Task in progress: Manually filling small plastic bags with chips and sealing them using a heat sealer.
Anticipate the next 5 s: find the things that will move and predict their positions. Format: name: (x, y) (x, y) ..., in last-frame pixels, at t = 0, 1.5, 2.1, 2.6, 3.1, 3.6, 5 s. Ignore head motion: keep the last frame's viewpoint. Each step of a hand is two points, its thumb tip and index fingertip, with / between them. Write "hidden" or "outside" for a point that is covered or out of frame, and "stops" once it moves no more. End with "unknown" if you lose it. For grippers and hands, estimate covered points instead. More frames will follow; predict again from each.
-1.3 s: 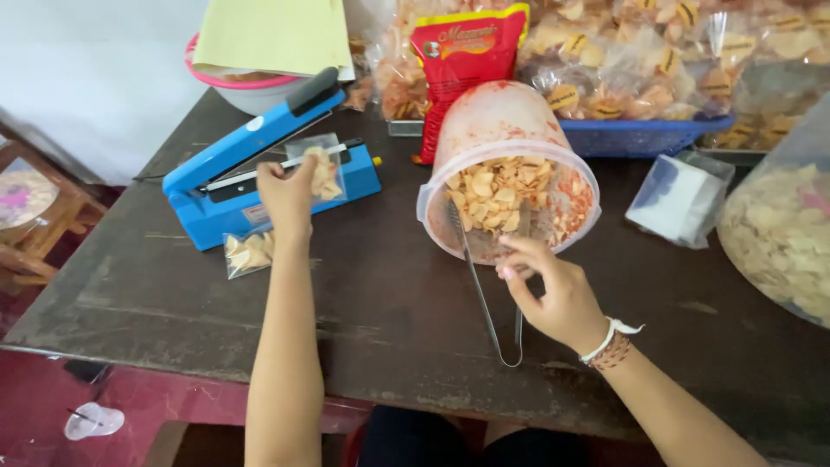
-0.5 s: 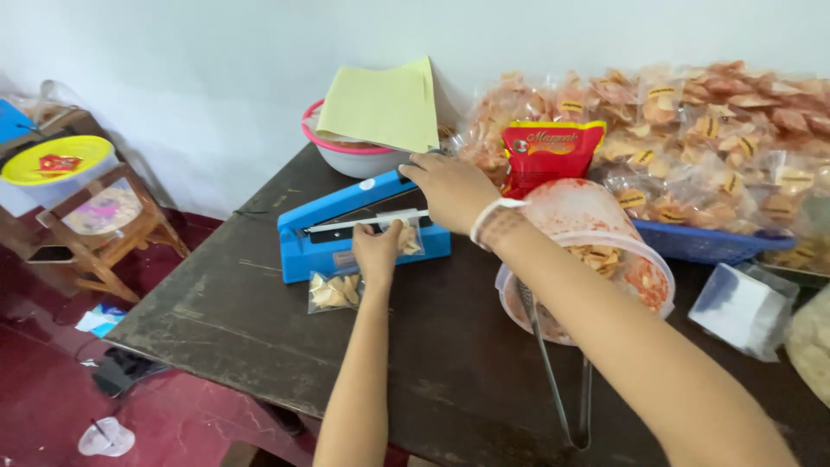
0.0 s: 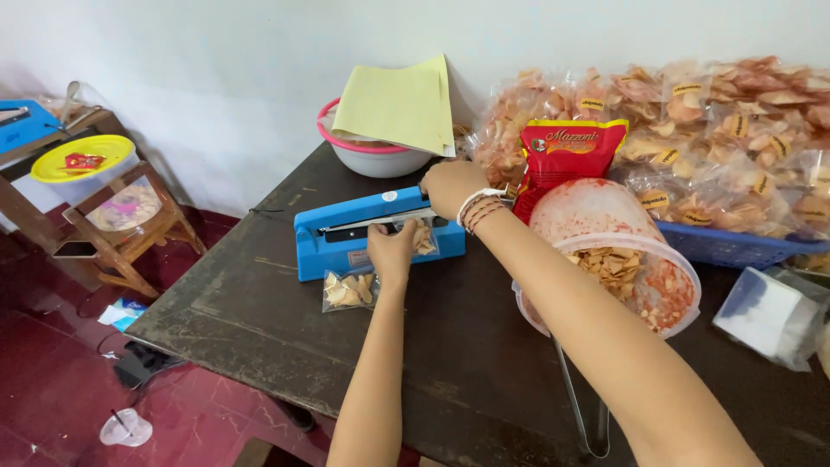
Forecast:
left hand: (411, 227)/(389, 235) (380, 238)/(393, 201) (379, 236)/(391, 202) (380, 236)/(393, 202) (380, 237)/(392, 202) (446, 286)/(419, 227) (421, 255)/(414, 231)
right hand: (451, 198)/(457, 209) (440, 196)/(438, 196) (448, 210)/(441, 197) (451, 214)/(442, 199) (437, 203)/(442, 208) (437, 199)/(440, 197) (438, 192)/(427, 188)

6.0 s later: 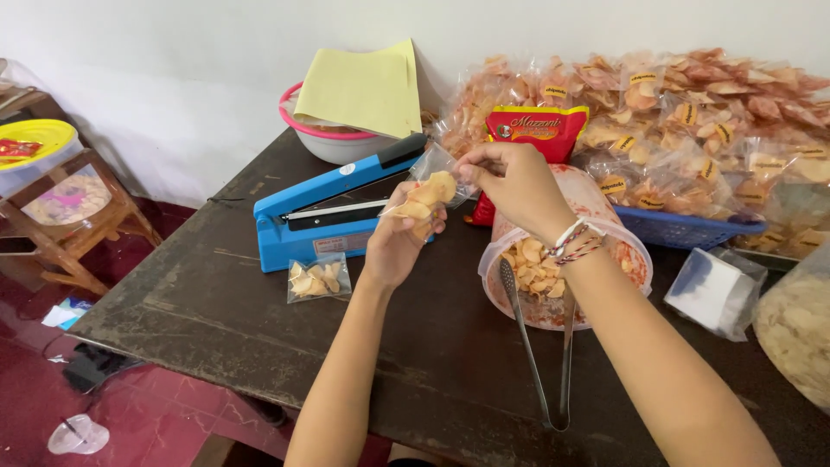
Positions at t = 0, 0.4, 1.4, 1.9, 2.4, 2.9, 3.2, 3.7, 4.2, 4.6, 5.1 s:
small clear bag of chips: (429, 192) (430, 190) (437, 229) (438, 227) (446, 221) (440, 225) (437, 229) (421, 219) (387, 223) stops
left hand: (411, 223)/(424, 190) (416, 223)/(427, 183) (423, 194)/(428, 188) (422, 193)/(424, 188) (435, 197)/(430, 188) (427, 194)/(422, 199) (425, 196)/(421, 199) (419, 215)/(400, 196) (376, 213)/(349, 221) stops
right hand: (461, 168)/(456, 163) (469, 177)/(458, 149) (459, 187)/(456, 169) (451, 195)/(446, 181) (462, 183)/(456, 180) (450, 195)/(450, 186) (456, 198)/(454, 192) (442, 192)/(440, 173) (421, 173)/(400, 165) (419, 183)/(413, 186) (416, 190)/(401, 184)

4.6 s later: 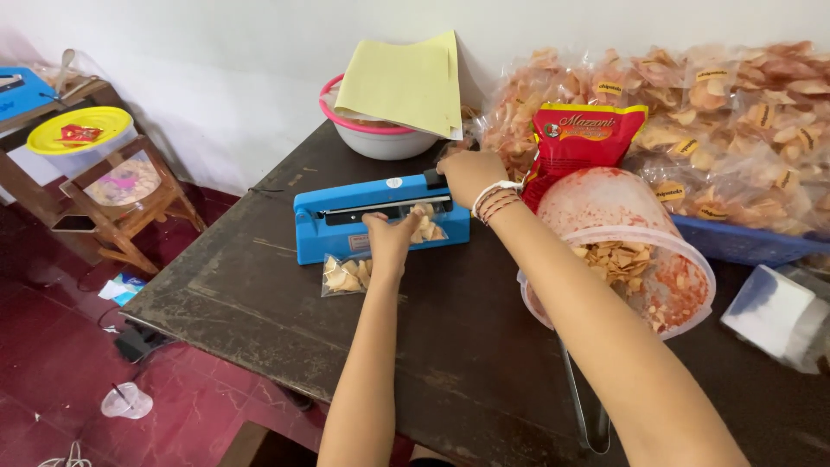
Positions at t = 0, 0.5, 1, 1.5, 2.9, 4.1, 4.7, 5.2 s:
small clear bag of chips: (425, 223) (427, 225) (423, 223) (425, 225) (424, 228) (484, 212) (493, 245) (562, 317)
left hand: (416, 213)/(386, 219) (417, 209)/(388, 216) (399, 222)/(407, 186) (399, 211)/(409, 185) (422, 221)/(405, 235) (479, 222)/(466, 215) (485, 208)/(487, 206) (564, 273)/(565, 268)
right hand: (460, 180)/(453, 183) (456, 188)/(441, 180) (457, 187)/(440, 182) (465, 188)/(439, 179) (464, 191)/(458, 184) (510, 184)/(507, 182) (532, 209)/(519, 200) (616, 296)/(605, 274)

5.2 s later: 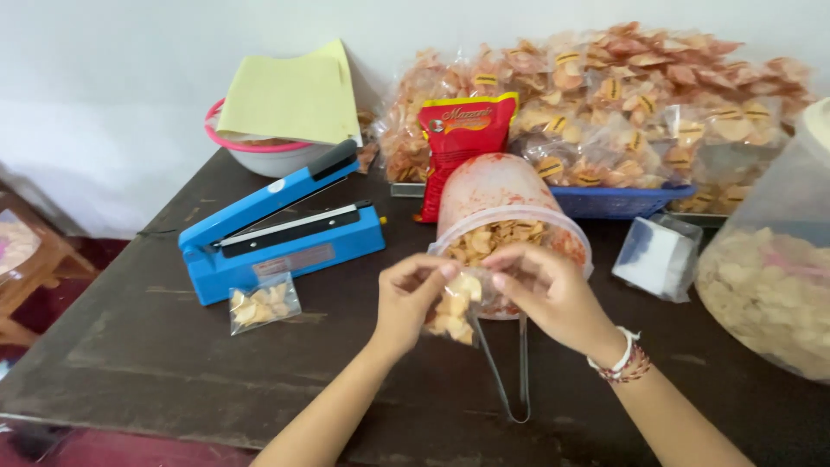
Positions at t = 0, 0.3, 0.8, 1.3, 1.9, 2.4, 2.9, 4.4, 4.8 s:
small clear bag of chips: (455, 306) (490, 331) (511, 318) (502, 330) (501, 323) (509, 335) (527, 345) (521, 329) (516, 316)
left hand: (453, 263)/(454, 258) (495, 297)/(502, 277) (504, 305)/(501, 281) (501, 305)/(488, 274) (502, 302)/(493, 284) (508, 312)/(504, 297) (509, 313)/(521, 286) (520, 337)/(517, 319) (504, 316)/(512, 303)
right hand: (494, 276)/(482, 257) (518, 300)/(492, 288) (538, 306)/(539, 275) (536, 301)/(541, 265) (537, 288)/(537, 290) (530, 296)/(545, 287) (523, 312)/(526, 293) (551, 293)/(543, 306) (568, 277)/(585, 257)

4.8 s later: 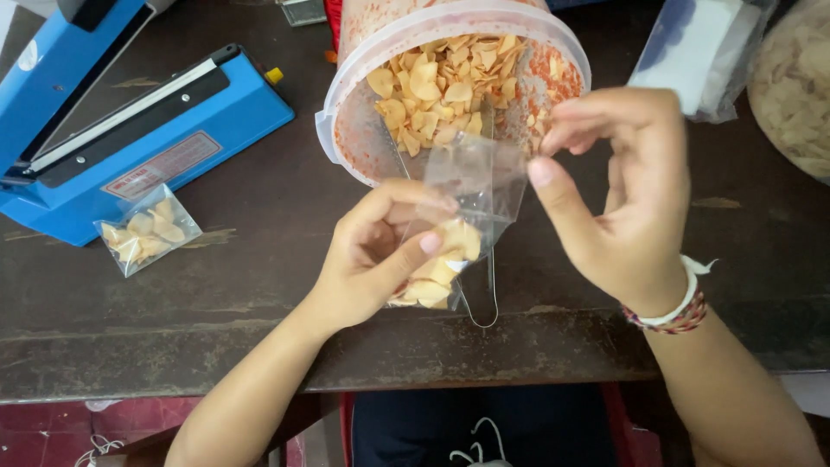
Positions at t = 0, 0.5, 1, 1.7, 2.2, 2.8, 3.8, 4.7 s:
small clear bag of chips: (450, 240) (436, 222) (427, 220) (429, 238) (173, 96) (185, 123) (191, 127) (178, 127)
blue heat sealer: (126, 127) (126, 127) (126, 127) (126, 127) (126, 127) (128, 117) (166, 121) (157, 117)
left hand: (434, 237)/(446, 212) (409, 204)/(410, 209) (408, 213)/(409, 197) (414, 221)/(416, 196) (158, 95)/(129, 94) (159, 115)/(149, 138) (171, 121)/(151, 142) (155, 123)/(142, 136)
right hand: (540, 156)/(572, 110) (480, 202)/(520, 136) (463, 206)/(468, 188) (480, 201)/(481, 193) (469, 223)/(462, 223) (132, 7)/outside (209, 40)/(179, 41) (165, 18)/(170, 27)

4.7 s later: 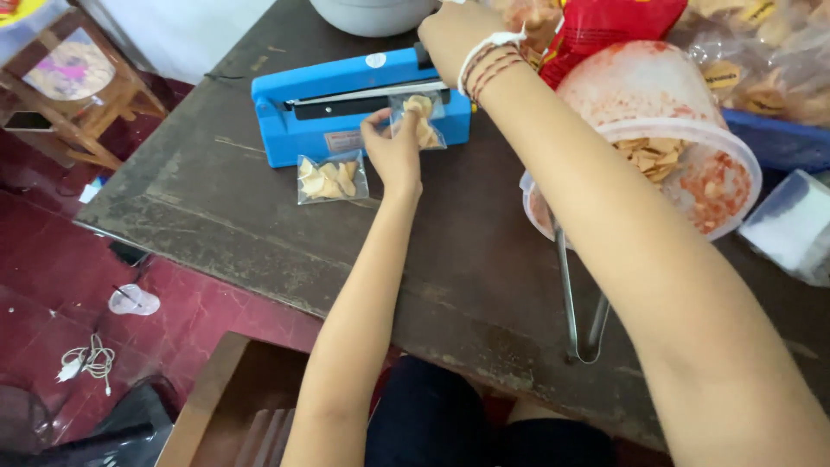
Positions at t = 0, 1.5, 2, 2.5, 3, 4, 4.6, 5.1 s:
small clear bag of chips: (420, 119) (419, 117) (421, 118) (422, 118) (421, 118) (418, 119) (416, 113) (487, 106)
left hand: (412, 110)/(391, 115) (405, 104)/(388, 107) (401, 109)/(391, 107) (402, 111)/(391, 107) (401, 111)/(390, 108) (413, 105)/(388, 107) (412, 101)/(391, 104) (467, 104)/(453, 78)
right hand: (453, 50)/(450, 56) (454, 49)/(437, 47) (452, 64)/(438, 68) (455, 63)/(438, 69) (455, 61)/(439, 70) (462, 79)/(443, 65) (463, 28)/outside (553, 96)/(532, 69)

